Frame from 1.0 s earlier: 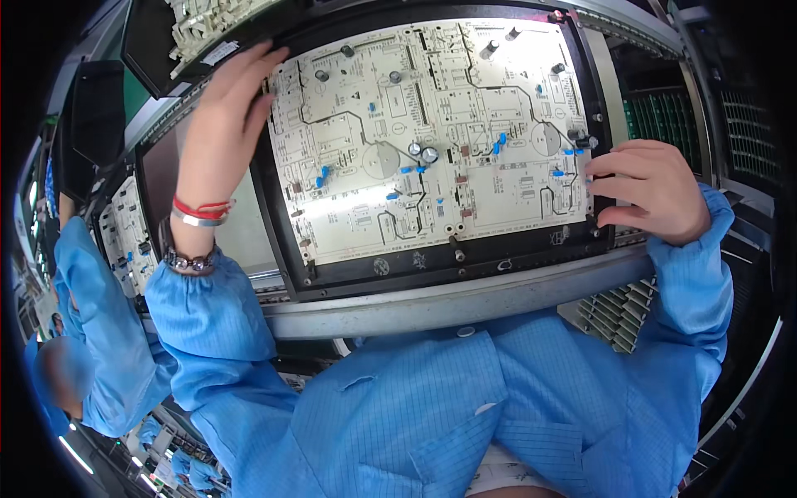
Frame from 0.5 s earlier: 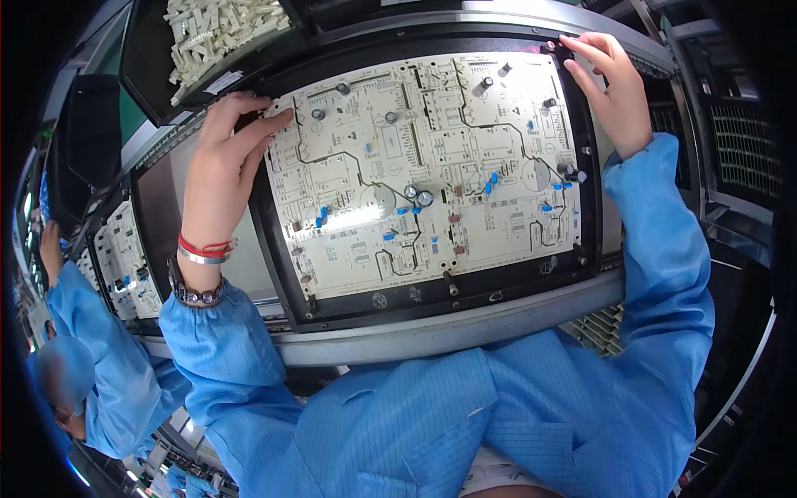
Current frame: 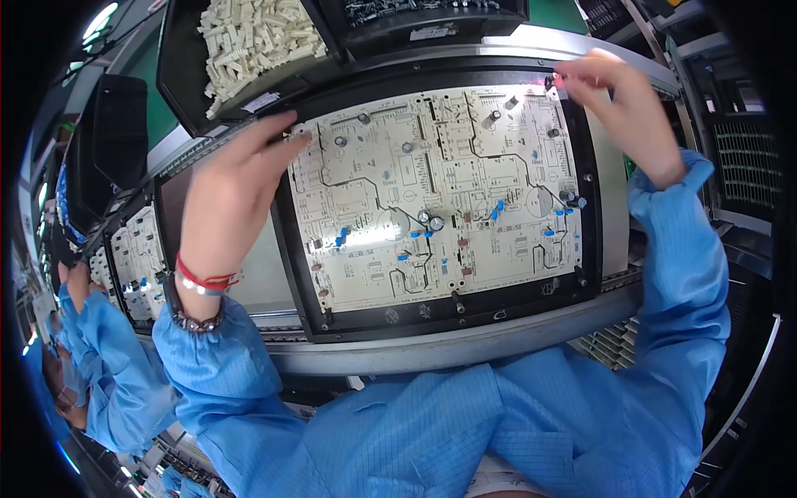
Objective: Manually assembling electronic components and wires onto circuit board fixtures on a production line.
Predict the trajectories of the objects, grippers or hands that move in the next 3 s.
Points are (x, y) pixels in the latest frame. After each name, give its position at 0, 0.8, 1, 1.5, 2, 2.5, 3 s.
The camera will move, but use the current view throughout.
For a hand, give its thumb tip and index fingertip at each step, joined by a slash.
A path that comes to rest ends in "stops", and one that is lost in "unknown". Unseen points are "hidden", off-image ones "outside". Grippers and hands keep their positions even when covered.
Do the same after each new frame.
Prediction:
left hand: (264, 157)/(295, 129) (296, 34)/(285, 31) (263, 8)/(258, 17) (286, 173)/(287, 156) (217, 218)/(233, 225) (265, 193)/(292, 154) (219, 218)/(268, 177)
right hand: (563, 76)/(561, 65) outside outside (431, 204)/(411, 194) (384, 266)/(361, 266) (388, 250)/(364, 249) (390, 258)/(378, 251)

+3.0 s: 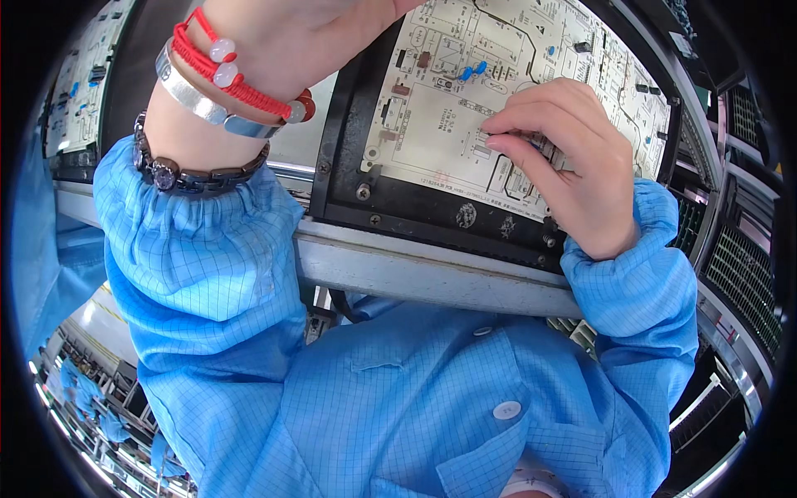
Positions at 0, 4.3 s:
right hand: (500, 143)/(503, 125) (662, 176)/(672, 172)

